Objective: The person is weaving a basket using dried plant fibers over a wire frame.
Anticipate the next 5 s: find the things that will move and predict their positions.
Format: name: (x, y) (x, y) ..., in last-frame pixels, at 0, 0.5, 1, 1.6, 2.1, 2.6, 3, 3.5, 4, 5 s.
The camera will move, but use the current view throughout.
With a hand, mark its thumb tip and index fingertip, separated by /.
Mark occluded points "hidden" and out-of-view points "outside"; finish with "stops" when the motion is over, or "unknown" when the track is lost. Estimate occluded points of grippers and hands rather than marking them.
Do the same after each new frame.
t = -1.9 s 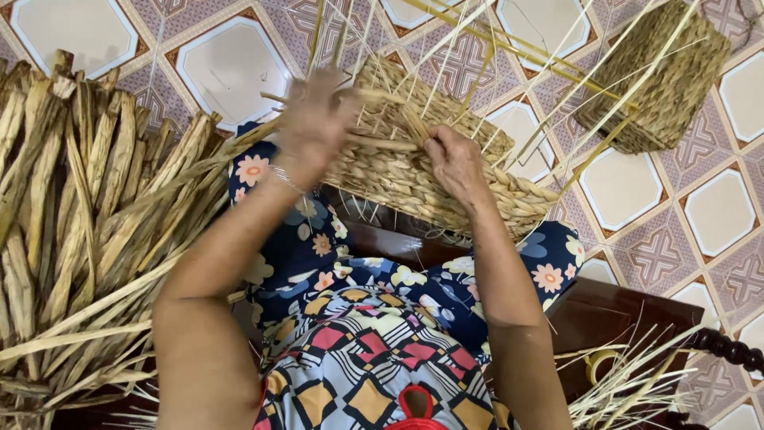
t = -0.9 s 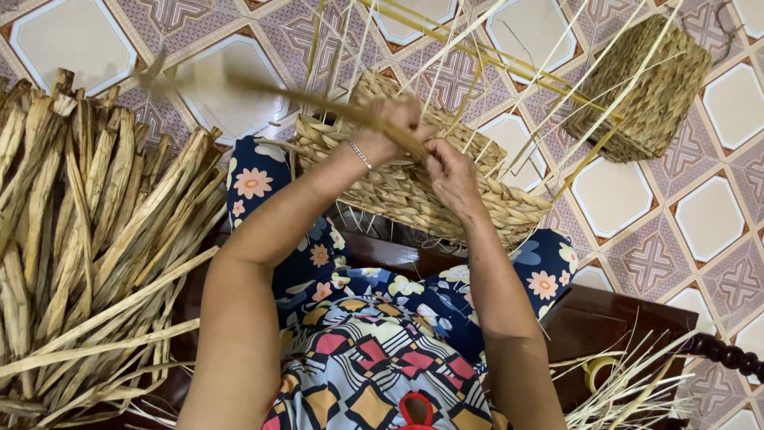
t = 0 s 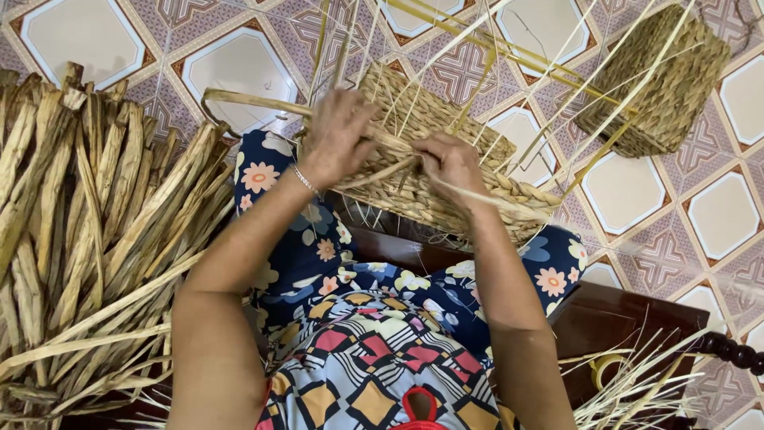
partly woven basket on wire frame: (432, 170) (435, 172) (433, 169) (433, 167) (427, 167) (426, 176) (424, 184) (426, 189) (433, 170) (436, 169)
long tan dried fiber strand: (292, 110) (280, 124) (283, 122) (281, 130) (258, 140) (278, 152) (331, 174) (328, 176) (283, 158) (282, 170)
short brown dried fiber strand: (376, 176) (375, 165) (312, 98) (395, 83) (304, 102) (335, 129) (356, 148) (363, 153) hidden hidden
long olive-brown dried fiber strand: hidden hidden hidden hidden hidden hidden hidden hidden (203, 135) (233, 119)
left hand: (381, 144)/(377, 115) (375, 138)/(363, 132) (390, 147)/(395, 135) (411, 116)/(408, 117) (393, 149)/(392, 137) (370, 154)/(368, 146) (294, 99)/(276, 99) (93, 125)/(79, 116) (385, 136)/(377, 129) (340, 174)/(329, 166)
right hand: (420, 152)/(415, 148) (416, 131)/(425, 121) (408, 154)/(406, 142) (420, 145)/(423, 138) (400, 143)/(395, 140) (408, 141)/(406, 144) (414, 142)/(412, 139) (415, 152)/(416, 146) (417, 146)/(419, 142) (412, 125)/(411, 126)

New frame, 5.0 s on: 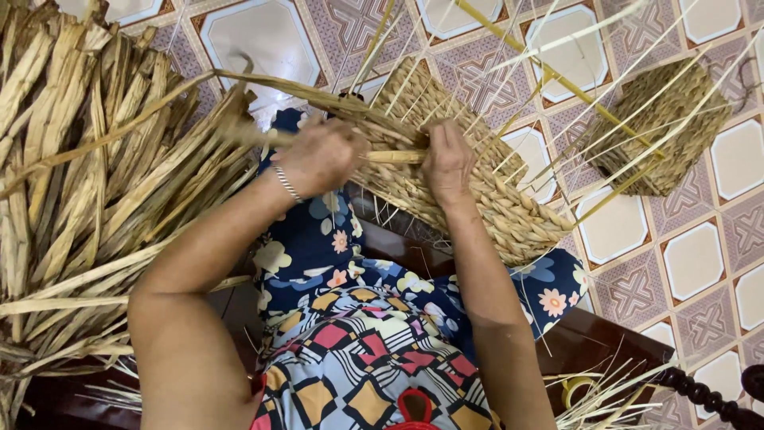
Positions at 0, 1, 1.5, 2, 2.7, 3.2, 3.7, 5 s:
long tan dried fiber strand: (298, 143) (401, 41) (317, 55) (310, 85) (288, 96) (249, 79) (292, 90) (306, 105)
long olive-brown dried fiber strand: (257, 80) (235, 107) (223, 129) (218, 127) (220, 134) (219, 134) (218, 151) (223, 122)
left hand: (358, 160)/(347, 149) (402, 114)/(414, 126) (402, 132)/(413, 84) (378, 105)/(375, 105) (391, 113)/(392, 105) (410, 156)/(406, 140) (400, 167)/(409, 162) (379, 165)/(372, 141)
right hand: (436, 125)/(436, 126) (433, 141)/(435, 137) (416, 161)/(414, 140) (428, 140)/(424, 139) (414, 146)/(417, 144) (421, 142)/(419, 141) (422, 144)/(422, 139) (429, 124)/(449, 112)

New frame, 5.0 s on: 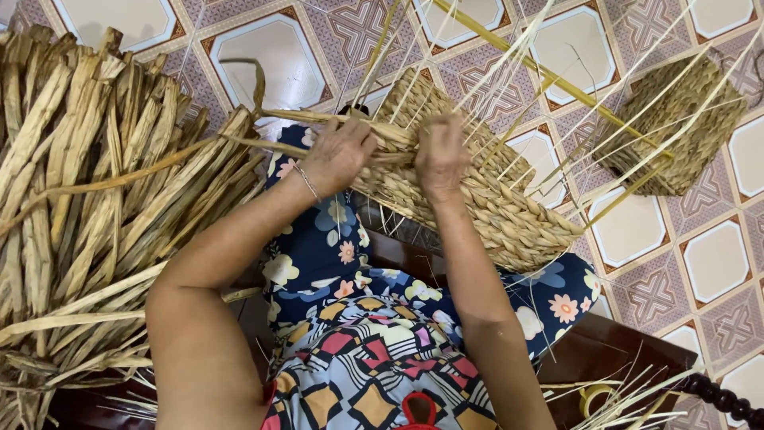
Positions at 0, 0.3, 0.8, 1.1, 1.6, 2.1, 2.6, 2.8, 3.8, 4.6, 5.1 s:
long tan dried fiber strand: (298, 117) (258, 73) (280, 122) (282, 121) (298, 119) (299, 111) (310, 119) (337, 44) (290, 61) (297, 80) (278, 97)
long olive-brown dried fiber strand: (221, 139) (231, 107) (302, 52) (298, 71) (297, 68) (275, 106) (272, 94) (264, 103) (257, 117) (246, 117) (273, 29)
left hand: (373, 170)/(365, 148) (350, 124)/(332, 118) (396, 134)/(398, 127) (403, 117)/(402, 119) (408, 140)/(413, 120) (369, 131)/(369, 118) (358, 141)/(347, 127) (380, 115)/(375, 100) (376, 116)/(375, 81) (351, 149)/(341, 136) (366, 115)/(367, 107)
right hand: (420, 126)/(438, 114) (412, 149)/(410, 136) (419, 146)/(420, 143) (421, 144)/(418, 147) (410, 143)/(403, 142) (414, 124)/(420, 138) (404, 139)/(410, 110) (399, 144)/(397, 131) (399, 134)/(392, 135) (384, 134)/(375, 121) (391, 128)/(395, 128)

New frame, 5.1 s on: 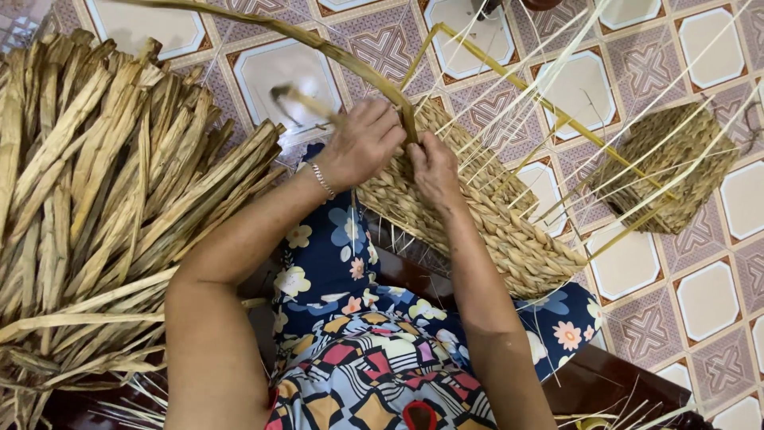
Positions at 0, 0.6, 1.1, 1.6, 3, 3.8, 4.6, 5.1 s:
long tan dried fiber strand: (310, 105) (369, 163) (367, 168) (359, 170) (369, 151) (372, 49) (416, 53) (420, 64)
long olive-brown dried fiber strand: (310, 42) (344, 92) (304, 63) (298, 100) (324, 110) (305, 127) (381, 147) (360, 152)
left hand: (391, 131)/(393, 123) (362, 96)/(379, 116) (391, 134)/(386, 105) (378, 137)/(368, 135) (361, 159)/(347, 154) (383, 120)/(380, 115) (387, 118)/(390, 113) (395, 116)/(402, 94)
right hand: (410, 146)/(413, 146) (408, 144)/(409, 140) (398, 144)/(395, 145) (382, 130)/(393, 114) (409, 127)/(415, 126) (400, 142)/(402, 134) (407, 125)/(418, 110) (397, 136)/(391, 132)

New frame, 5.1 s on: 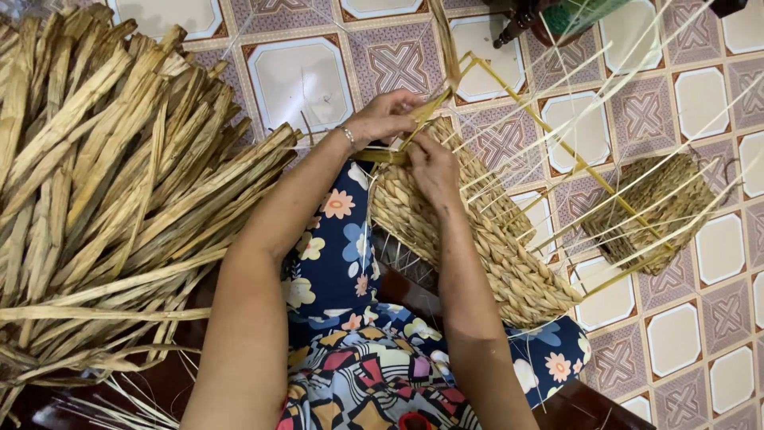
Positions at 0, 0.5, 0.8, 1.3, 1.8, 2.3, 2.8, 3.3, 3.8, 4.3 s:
long tan dried fiber strand: (448, 78) (444, 92) (437, 68) (493, 110) (445, 124) (417, 125) (452, 131) (357, 123) (365, 73) (329, 70)
long olive-brown dried fiber strand: (376, 155) (372, 147) (377, 151) (383, 155) (379, 154) (375, 155) (377, 162) (375, 159) (360, 154) (349, 146)
left hand: (416, 124)/(425, 104) (373, 96)/(377, 96) (393, 99)/(392, 91) (404, 137)/(408, 130) (386, 115)/(390, 103) (365, 87)/(368, 101) (390, 119)/(381, 122) (347, 90)/(354, 103) (357, 35)/(357, 39) (307, 43)/(308, 43)
right hand: (415, 144)/(409, 140) (417, 139)/(416, 132) (419, 138)/(416, 137) (415, 144)/(414, 156) (412, 151)/(413, 144) (409, 151)/(409, 141) (417, 147)/(433, 121) (420, 145)/(418, 148) (402, 155)/(403, 146) (396, 161)/(380, 143)

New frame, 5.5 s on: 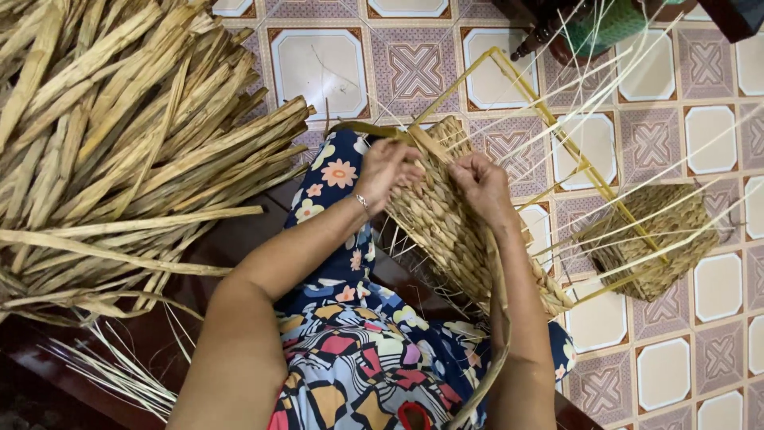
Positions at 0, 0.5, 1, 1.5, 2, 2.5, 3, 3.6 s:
long tan dried fiber strand: (492, 245) (482, 256) (482, 263) (484, 263) (490, 239) (432, 77) (392, 46) (387, 44)
long olive-brown dried fiber strand: (364, 128) (380, 94) (361, 56) (408, 122) (424, 124) (443, 126) (448, 136) (423, 175)
left hand: (409, 143)/(410, 143) (410, 142)/(411, 140) (404, 114)/(398, 111) (409, 125)/(397, 110) (419, 139)/(417, 120) (424, 117)/(427, 118) (425, 123)/(433, 124) (408, 119)/(408, 118)
right hand: (453, 169)/(452, 170) (447, 168)/(446, 171) (450, 170)/(448, 172) (448, 162)/(443, 168) (457, 107)/(449, 103) (437, 129)/(442, 134) (441, 168)/(445, 165) (440, 224)/(436, 210)

